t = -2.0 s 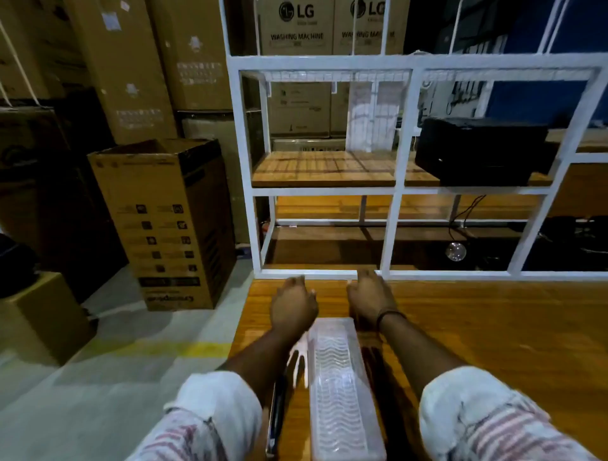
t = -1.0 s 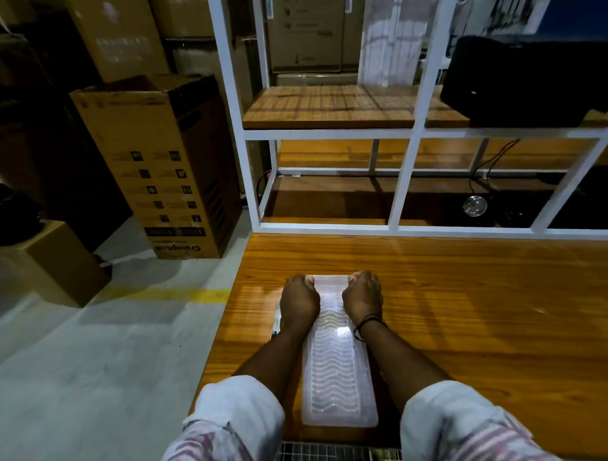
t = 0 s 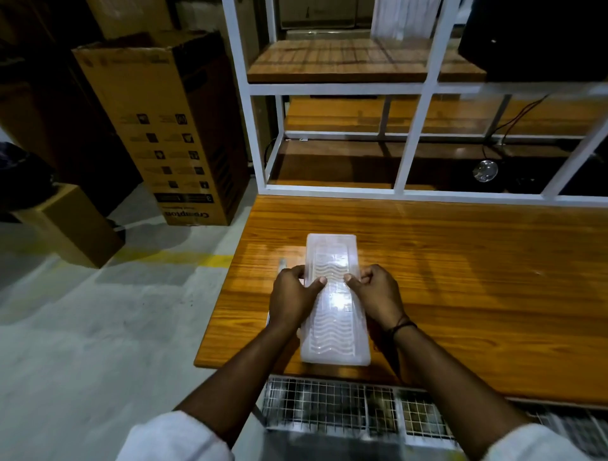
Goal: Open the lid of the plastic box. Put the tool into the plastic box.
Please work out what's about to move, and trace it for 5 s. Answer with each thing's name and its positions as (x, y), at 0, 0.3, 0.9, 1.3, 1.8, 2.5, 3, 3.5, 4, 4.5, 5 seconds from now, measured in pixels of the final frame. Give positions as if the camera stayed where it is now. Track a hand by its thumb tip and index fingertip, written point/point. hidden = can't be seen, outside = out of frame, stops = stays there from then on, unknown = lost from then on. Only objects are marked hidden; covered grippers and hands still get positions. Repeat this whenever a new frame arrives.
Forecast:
silver utility knife: (280, 270) (280, 270) (280, 270) (280, 270) (280, 270) (280, 270) (280, 270) (280, 270) (280, 270) (280, 270) (241, 309)
left hand: (326, 276)/(313, 272) (325, 276)/(312, 270) (314, 311)/(293, 352) (315, 310)/(299, 338) (322, 354)/(321, 317) (314, 331)/(324, 313) (316, 328)/(326, 308) (317, 331)/(324, 312) (287, 315)/(289, 307) (248, 312)/(254, 319) (245, 307)/(253, 317)
right hand: (347, 275)/(360, 282) (348, 276)/(359, 282) (348, 316)/(367, 339) (350, 316)/(369, 344) (317, 314)/(364, 290) (306, 300)/(329, 309) (398, 298)/(382, 291) (413, 321)/(413, 314) (390, 297)/(398, 284) (285, 293)/(287, 283) (269, 293)/(275, 291)

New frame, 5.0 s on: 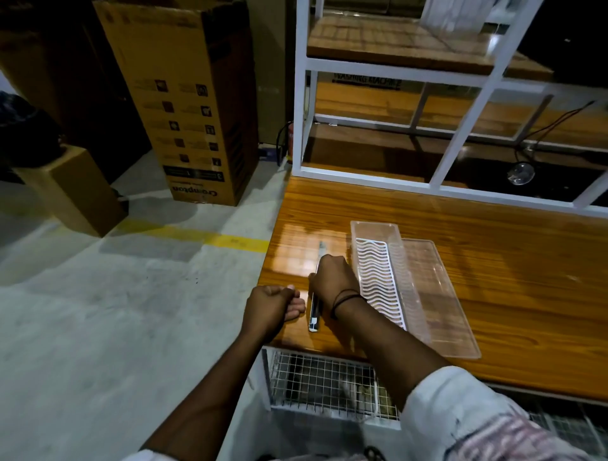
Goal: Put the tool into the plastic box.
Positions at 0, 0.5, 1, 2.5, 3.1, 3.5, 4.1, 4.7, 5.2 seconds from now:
silver utility knife: (316, 287) (317, 289) (314, 288) (389, 263) (397, 257) (394, 258) (394, 262) (396, 269) (397, 268)
left hand: (292, 286)/(299, 297) (297, 292)/(301, 300) (308, 306)/(309, 310) (383, 295)/(398, 290) (392, 286)/(406, 274) (387, 282)/(402, 270) (383, 282)/(402, 275) (392, 280)/(399, 279) (393, 279)/(399, 277)
right hand: (316, 275)/(320, 273) (307, 276)/(316, 278) (304, 276)/(314, 275) (390, 243)/(384, 247) (393, 253)/(389, 255) (391, 265)/(395, 256) (392, 275)/(384, 282) (395, 286)/(391, 290) (397, 285)/(387, 291)

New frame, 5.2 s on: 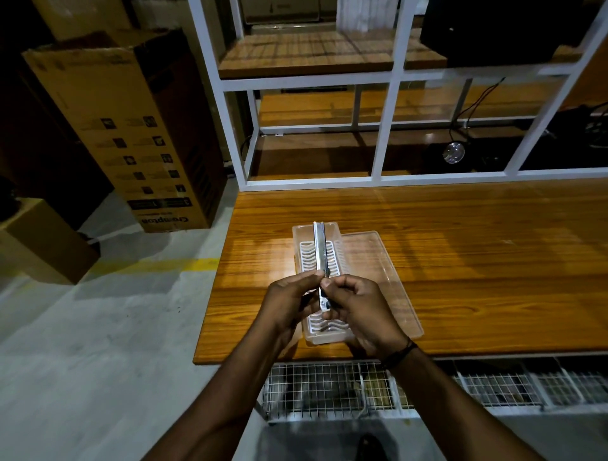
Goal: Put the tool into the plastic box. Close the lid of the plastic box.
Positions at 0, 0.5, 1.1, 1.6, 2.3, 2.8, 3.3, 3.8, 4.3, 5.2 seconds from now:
left hand: (320, 277)/(325, 274) (314, 274)/(325, 271) (307, 275)/(297, 260) (305, 272)/(297, 257) (304, 273)/(297, 257) (333, 271)/(334, 256) (361, 283)/(363, 265) (347, 258)/(354, 255) (311, 247)/(326, 247) (303, 264)/(303, 282)
right hand: (324, 282)/(318, 289) (320, 273)/(319, 285) (320, 278)/(328, 287) (324, 280)/(325, 280) (322, 280)/(324, 279) (377, 272)/(386, 268) (361, 291)/(399, 280) (364, 251)/(357, 251) (332, 255)/(340, 237) (341, 275)/(346, 260)

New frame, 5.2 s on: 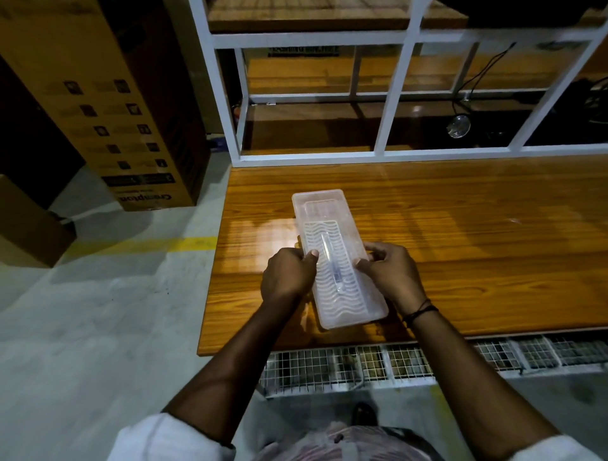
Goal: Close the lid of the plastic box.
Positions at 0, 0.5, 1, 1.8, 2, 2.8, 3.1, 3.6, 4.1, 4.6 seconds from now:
left hand: (313, 247)/(313, 267) (317, 255)/(316, 271) (326, 321)/(317, 307) (321, 324)/(319, 315) (309, 294)/(314, 296) (306, 257)/(310, 254) (299, 209)/(303, 217) (299, 203)/(301, 213) (300, 204)/(301, 216) (302, 235)/(303, 251)
right hand: (355, 259)/(358, 243) (358, 262)/(357, 256) (382, 311)/(377, 304) (383, 314)/(380, 312) (378, 291)/(371, 292) (363, 249)/(361, 258) (343, 207)/(343, 215) (335, 196)/(338, 206) (336, 199)/(338, 207) (356, 238)/(351, 246)

